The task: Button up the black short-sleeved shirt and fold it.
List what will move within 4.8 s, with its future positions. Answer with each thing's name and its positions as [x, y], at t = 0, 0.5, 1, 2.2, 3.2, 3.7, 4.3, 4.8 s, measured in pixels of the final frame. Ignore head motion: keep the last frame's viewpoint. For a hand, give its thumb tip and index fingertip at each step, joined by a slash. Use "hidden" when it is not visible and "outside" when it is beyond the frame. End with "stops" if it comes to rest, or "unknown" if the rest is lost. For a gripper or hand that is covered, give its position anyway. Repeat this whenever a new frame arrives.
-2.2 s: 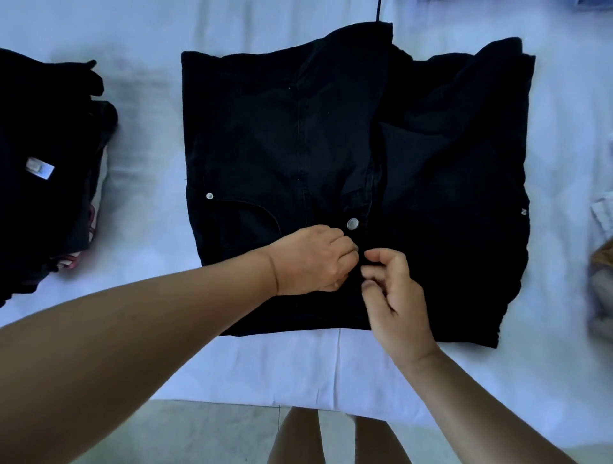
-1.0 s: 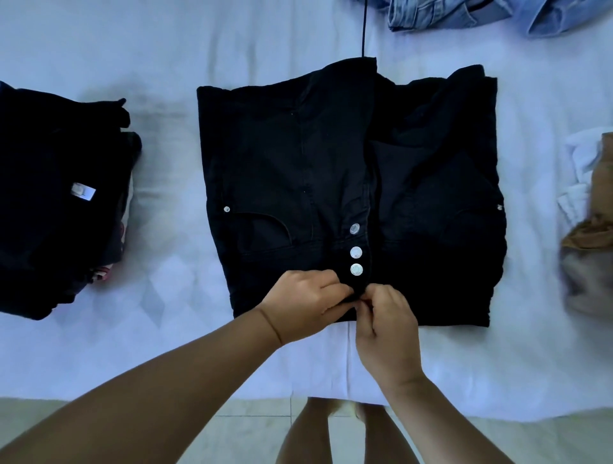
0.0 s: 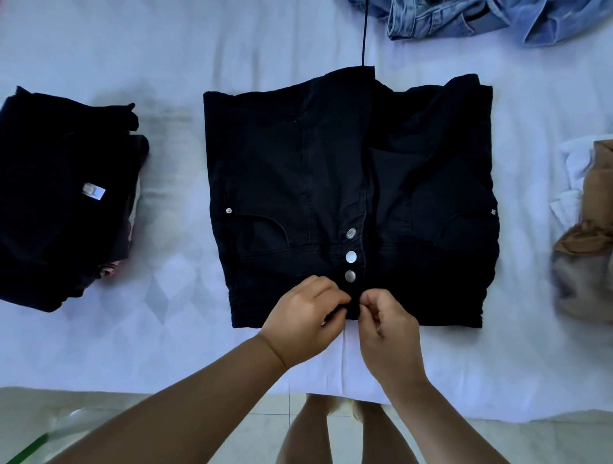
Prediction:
black shorts with silver buttons: [352, 204] [352, 200] [353, 197] [364, 214] [364, 214] [380, 193] [377, 199] [376, 210]
left hand: [342, 306]/[347, 300] [348, 285]/[345, 288] [344, 276]/[351, 274] [291, 325]/[323, 311] [395, 139]/[409, 104] [411, 66]/[419, 36] [404, 143]/[397, 99] [376, 216]/[368, 181]
right hand: [362, 306]/[354, 306] [352, 295]/[362, 294] [354, 275]/[367, 266] [494, 346]/[462, 320] [467, 130]/[457, 106] [528, 109]/[550, 81] [481, 164]/[520, 141] [482, 218]/[489, 216]

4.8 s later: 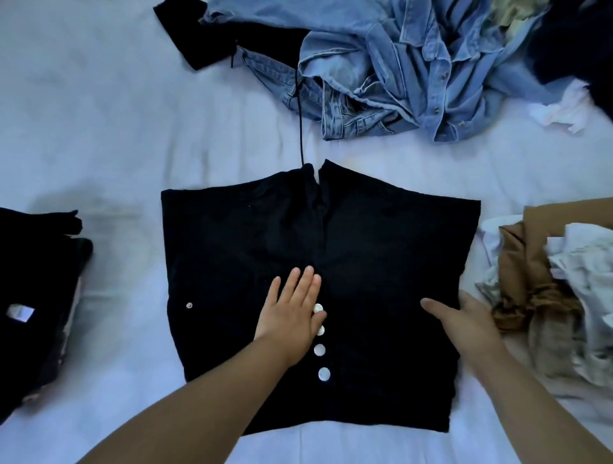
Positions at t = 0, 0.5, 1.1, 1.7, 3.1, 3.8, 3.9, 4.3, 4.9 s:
black shorts with silver buttons: [324, 297] [264, 285] [258, 293] [267, 296] [266, 324] [274, 304] [273, 301] [280, 305] [282, 301]
left hand: [323, 304]/[314, 269] [180, 313]/[191, 290] [178, 313]/[174, 280] [230, 295]/[225, 260] outside/[202, 431] [207, 273]/[175, 237] [205, 271]/[177, 236] [245, 313]/[232, 278] [219, 319]/[207, 281]
right hand: [419, 299]/[426, 295] [236, 286]/[244, 201] [247, 282]/[257, 241] [259, 270]/[263, 238] [267, 414]/[290, 425] [267, 256]/[296, 222] [276, 271]/[279, 226] [267, 311]/[272, 278] [302, 313]/[306, 263]

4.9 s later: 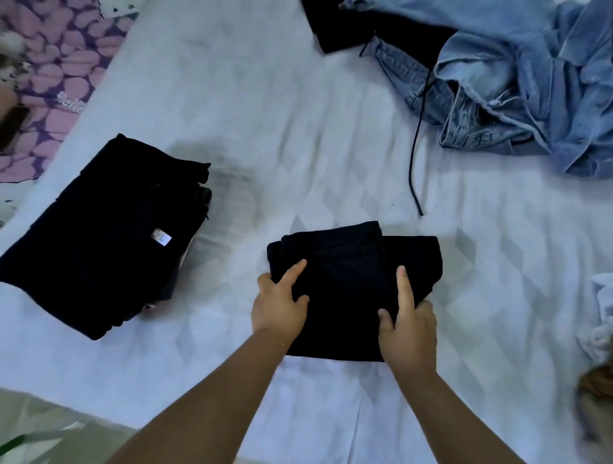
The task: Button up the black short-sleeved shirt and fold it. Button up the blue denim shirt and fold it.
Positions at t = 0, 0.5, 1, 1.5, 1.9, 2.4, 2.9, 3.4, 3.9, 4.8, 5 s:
black shorts with silver buttons: [350, 292] [275, 268] [71, 208] [127, 229] [116, 214] stops
blue denim shirt: [541, 81] [541, 81] [541, 81] [541, 81] [541, 81] [541, 81] [603, 42] [611, 56] outside outside [609, 273]
left hand: [304, 291]/[300, 254] [208, 300]/[177, 245] [6, 259]/outside [86, 253]/[56, 232] [197, 180]/[192, 170] [414, 231]/[399, 214] [419, 225]/[411, 212] [416, 242]/[405, 229] [366, 291]/[361, 270] [474, 290]/[448, 272] [468, 287]/[432, 232]
right hand: [382, 309]/[400, 264] [327, 255]/[320, 194] [109, 154]/[26, 119] [136, 199]/[122, 183] [240, 179]/[240, 165] [473, 205]/[467, 202] [502, 135]/[492, 122] [507, 151]/[494, 168] [423, 286]/[418, 308] [607, 313]/outside [602, 308]/outside

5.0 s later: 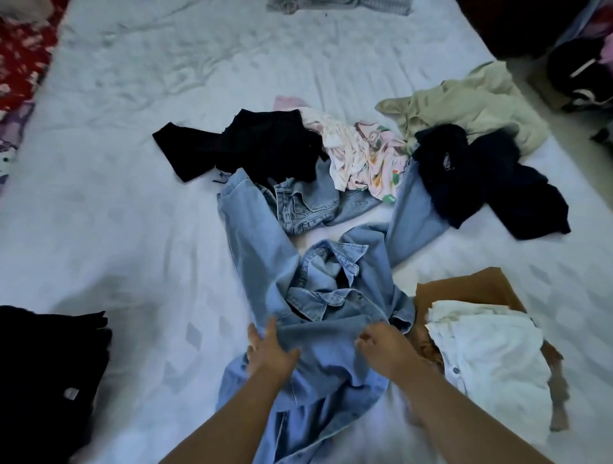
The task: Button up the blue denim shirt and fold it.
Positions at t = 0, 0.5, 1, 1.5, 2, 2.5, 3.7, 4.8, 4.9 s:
blue denim shirt: [324, 335] [312, 335] [178, 455] outside outside outside outside outside outside
left hand: [296, 347]/[272, 314] [270, 331]/[274, 323] outside outside outside unknown
right hand: [359, 337]/[363, 346] [334, 335]/[348, 284] [208, 379]/[192, 355] outside outside [59, 434]/[59, 266] [101, 402]/[44, 395] outside outside

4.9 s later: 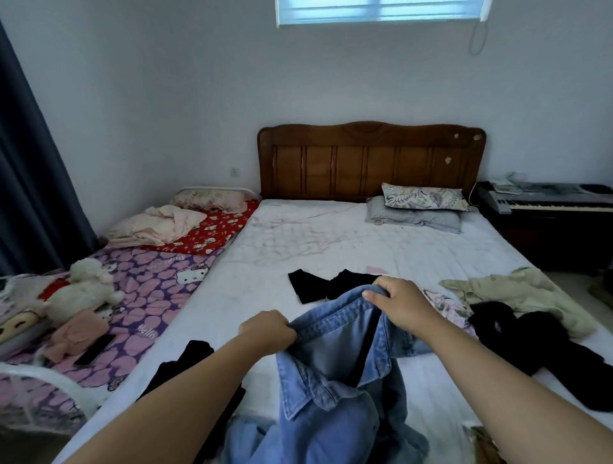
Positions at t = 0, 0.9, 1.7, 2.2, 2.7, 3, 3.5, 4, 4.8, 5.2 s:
blue denim shirt: [335, 411] [323, 396] [348, 391] [355, 385] [362, 366] [357, 384] [348, 397] [345, 400] [338, 403] [338, 411]
left hand: [285, 335]/[280, 341] [263, 290]/[251, 290] [301, 210]/[266, 228] [327, 290]/[316, 289] [325, 305]/[324, 309] [327, 335]/[322, 318] [310, 451]/[298, 433] [302, 461]/[298, 461] outside [273, 460]/[260, 433]
right hand: [365, 290]/[382, 300] [392, 285]/[384, 280] [446, 189]/[457, 212] [438, 307]/[442, 312] [407, 314]/[408, 319] [382, 336]/[383, 322] [371, 462]/outside outside outside outside

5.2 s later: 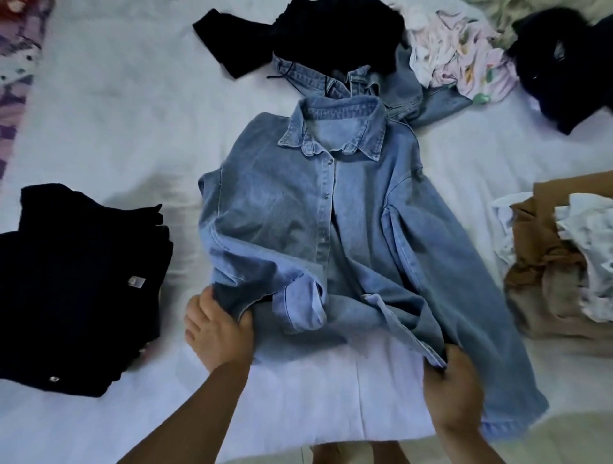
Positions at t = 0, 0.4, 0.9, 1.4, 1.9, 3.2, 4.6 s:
blue denim shirt: [330, 239] [338, 246] [350, 277] [365, 355] [343, 287] [339, 294] [341, 312]
left hand: [247, 314]/[217, 291] [255, 296]/[260, 278] [173, 371]/[191, 337] [134, 453]/[119, 417] [345, 448]/[337, 392] [275, 402]/[284, 355] [324, 374]/[324, 371]
right hand: [426, 350]/[430, 355] [425, 392]/[432, 383] [506, 389]/[498, 368] [528, 435]/outside outside/[400, 398] [382, 381]/[388, 384] [364, 361]/[365, 361]

